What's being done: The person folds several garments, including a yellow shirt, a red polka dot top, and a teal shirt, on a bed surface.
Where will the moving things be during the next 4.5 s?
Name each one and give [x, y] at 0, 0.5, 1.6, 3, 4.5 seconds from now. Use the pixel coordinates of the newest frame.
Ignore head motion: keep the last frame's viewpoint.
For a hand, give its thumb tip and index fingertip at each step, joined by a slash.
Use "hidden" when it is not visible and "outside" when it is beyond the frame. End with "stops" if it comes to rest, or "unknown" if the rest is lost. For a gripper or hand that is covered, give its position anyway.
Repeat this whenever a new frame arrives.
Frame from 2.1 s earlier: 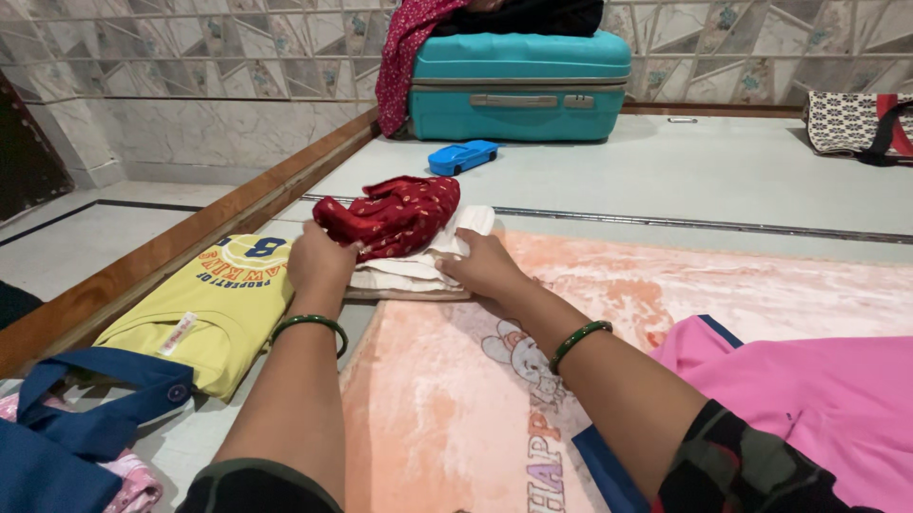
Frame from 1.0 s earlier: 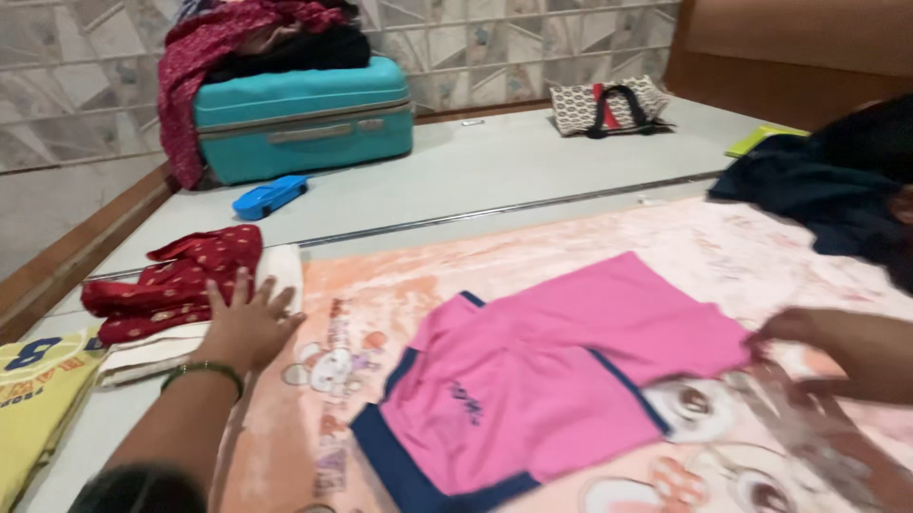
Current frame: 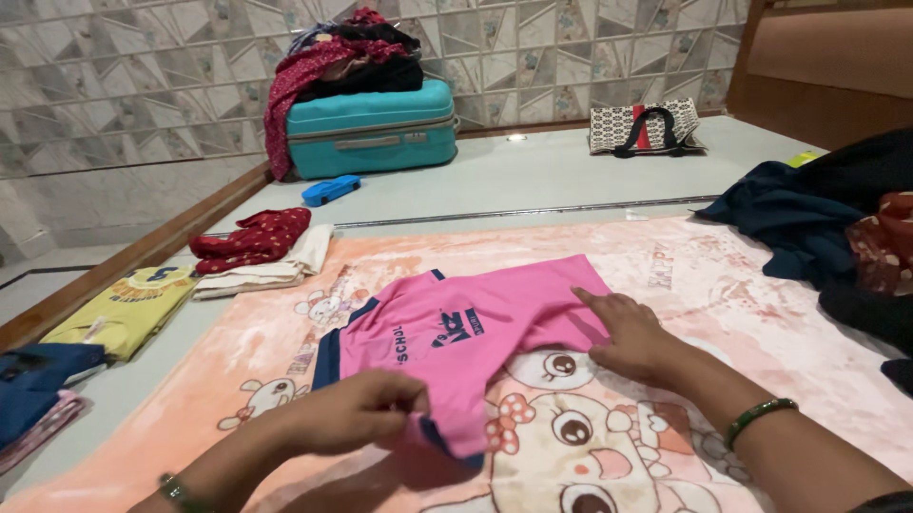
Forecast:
pink T-shirt with navy trim: [471, 331] [457, 335] [508, 371] [506, 368] [520, 356]
left hand: [401, 424]/[411, 422] [325, 402]/[355, 397] [388, 306]/[386, 286] [388, 252]/[378, 251] [443, 433]/[443, 350]
right hand: [591, 350]/[574, 286] [586, 342]/[575, 331] [582, 295]/[590, 274] [594, 293]/[590, 280] [679, 388]/[692, 390]

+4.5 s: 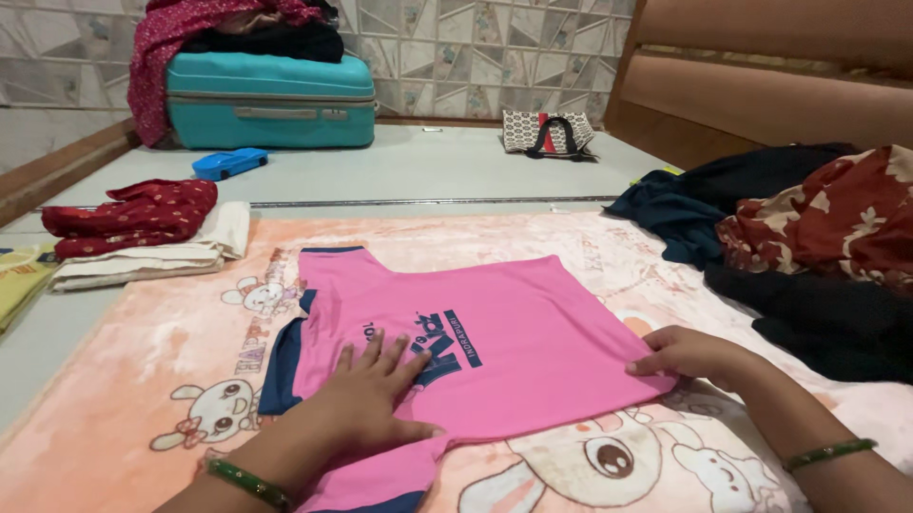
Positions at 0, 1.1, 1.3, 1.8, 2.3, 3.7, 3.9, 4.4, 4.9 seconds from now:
pink T-shirt with navy trim: [478, 349] [472, 354] [475, 353] [476, 347] [484, 314] [469, 321] [476, 318] [476, 319] [457, 384]
left hand: [435, 432]/[419, 347] [423, 445]/[418, 362] [421, 443]/[418, 360] [421, 442]/[419, 357] [427, 447]/[421, 356] [288, 317]/[269, 323] [292, 322]/[267, 318] [364, 366]/[324, 314] [365, 369]/[323, 315]
right hand: [629, 368]/[634, 369] [640, 361]/[640, 344] [588, 300]/[596, 305] [575, 283]/[585, 281] [437, 361]/[421, 323] [432, 401]/[412, 336] [432, 399]/[413, 336] [433, 397]/[412, 336] [429, 367]/[408, 321]

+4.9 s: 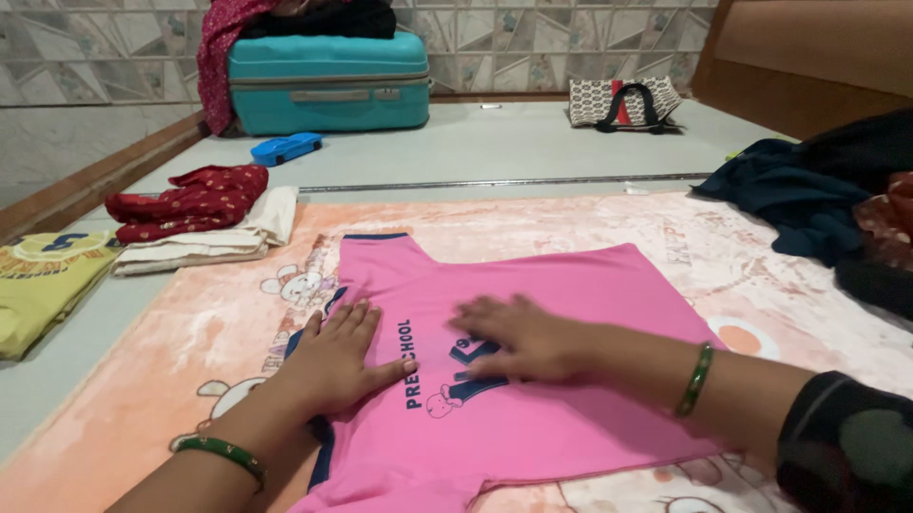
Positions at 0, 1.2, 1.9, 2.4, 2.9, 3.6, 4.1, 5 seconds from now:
pink T-shirt with navy trim: [514, 392] [529, 368] [536, 356] [546, 349] [540, 357] [523, 340] [521, 330] [507, 324]
left hand: [410, 368]/[369, 306] [414, 366]/[372, 305] [422, 355]/[399, 303] [474, 478]/[493, 366] outside/[468, 458] [376, 315]/[399, 282] [372, 340]/[375, 316] [360, 300]/[353, 264]
right hand: [481, 372]/[459, 316] [601, 285]/[616, 252] outside/[375, 493] [720, 389]/[696, 331] [743, 458]/[719, 408] [694, 320]/[683, 324] [675, 319]/[662, 307] [663, 303]/[653, 279]

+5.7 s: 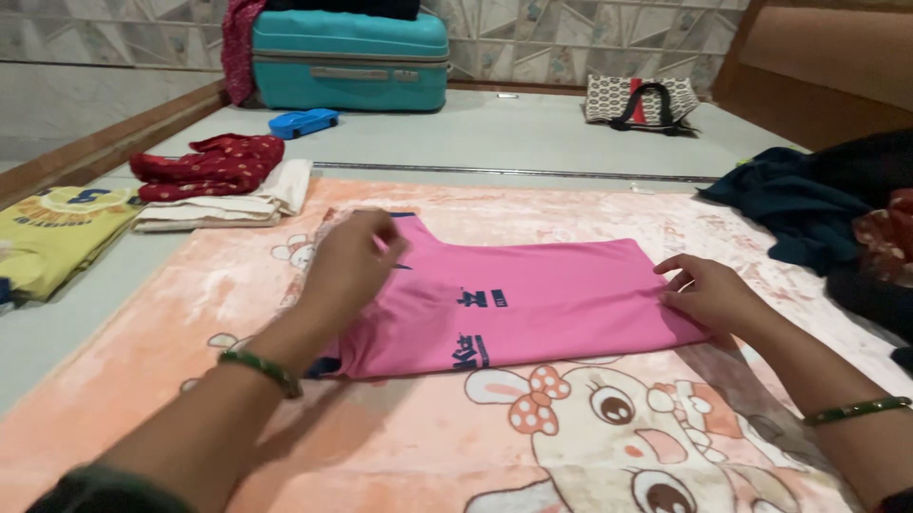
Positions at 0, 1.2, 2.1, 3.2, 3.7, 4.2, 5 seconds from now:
pink T-shirt with navy trim: [506, 306] [524, 295] [499, 305] [498, 300] [507, 302] stops
left hand: [404, 256]/[394, 252] [516, 399]/[520, 326] [322, 335]/[297, 327] [335, 359]/[318, 356] [343, 399]/[317, 379] [332, 363]/[316, 352] [396, 379]/[405, 329]
right hand: [665, 300]/[660, 274] [642, 331]/[646, 292] [627, 337]/[635, 294] [402, 422]/[380, 349] [400, 421]/[377, 353] [400, 420]/[381, 350] [397, 422]/[384, 351]

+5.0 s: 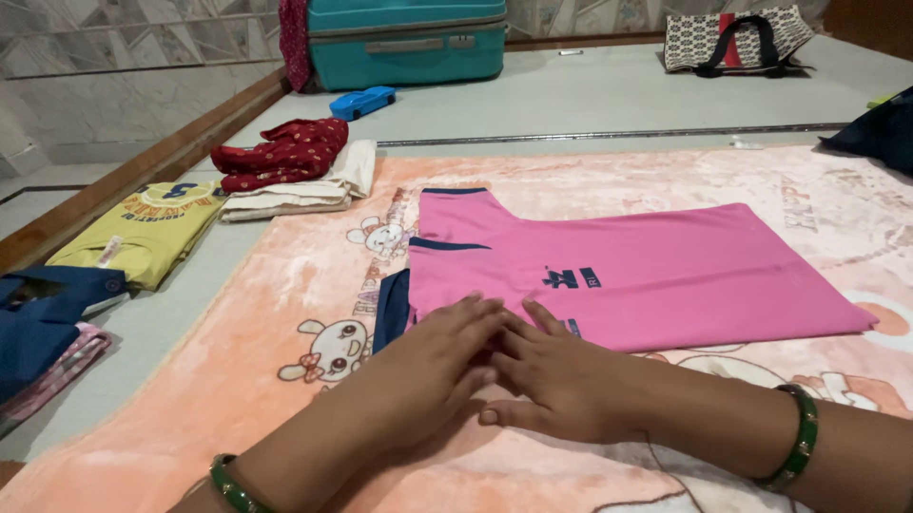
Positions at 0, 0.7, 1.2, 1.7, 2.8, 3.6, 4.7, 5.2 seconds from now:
pink T-shirt with navy trim: [606, 281] [593, 285] [590, 297] [593, 306] [602, 274] [567, 282] [613, 303] [595, 284]
left hand: [482, 371]/[488, 316] [486, 398]/[453, 307] [483, 405]/[454, 308] [484, 404]/[454, 307] [454, 375]/[460, 315] [476, 314]/[459, 291] [713, 253]/[713, 243] [529, 234]/[522, 225]
right hand: [485, 416]/[464, 338] [665, 335]/[645, 280] [505, 263]/[498, 234] [482, 269]/[483, 251] [484, 379]/[484, 338] [722, 261]/[728, 239] [738, 253]/[719, 222] [753, 245]/[760, 228]

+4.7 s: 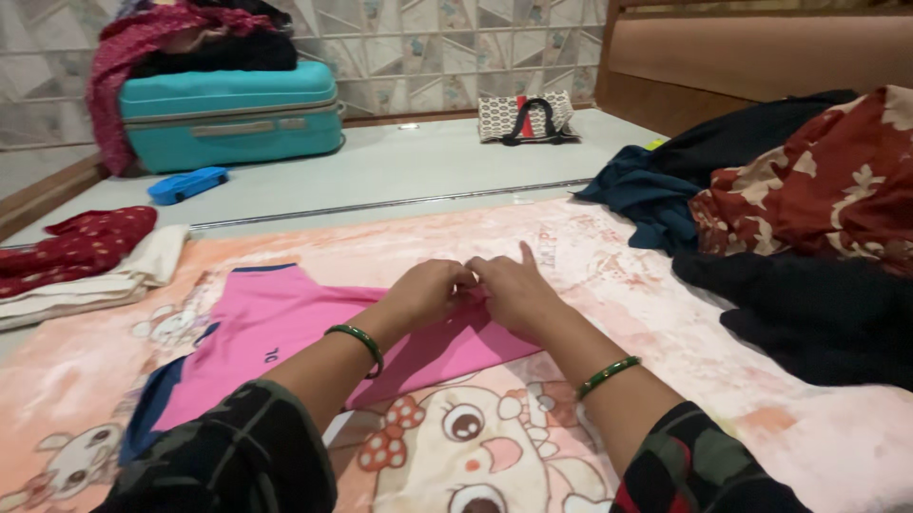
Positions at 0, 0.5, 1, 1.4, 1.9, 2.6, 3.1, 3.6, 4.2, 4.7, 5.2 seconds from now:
pink T-shirt with navy trim: [399, 356] [386, 341] [363, 348] [364, 349] [366, 357] [352, 352] [356, 358] [363, 373] [371, 349] [385, 344] [396, 343]
left hand: [469, 300]/[471, 291] [332, 304]/[328, 295] [265, 304]/[268, 295] [285, 373]/[298, 360] [306, 390]/[313, 376] [344, 428]/[353, 377] [316, 453]/[329, 421] [256, 319]/[264, 316] [204, 310]/[228, 356] [211, 360]/[189, 341] [247, 380]/[254, 369]
right hand: [490, 297]/[472, 274] [488, 291]/[491, 276] [509, 268]/[507, 254] [552, 314]/[539, 305] [576, 325]/[562, 318] [395, 394]/[386, 338] [499, 332]/[503, 294] [349, 340]/[358, 331] [237, 440]/[229, 422] [259, 389]/[260, 353] [315, 411]/[322, 345]

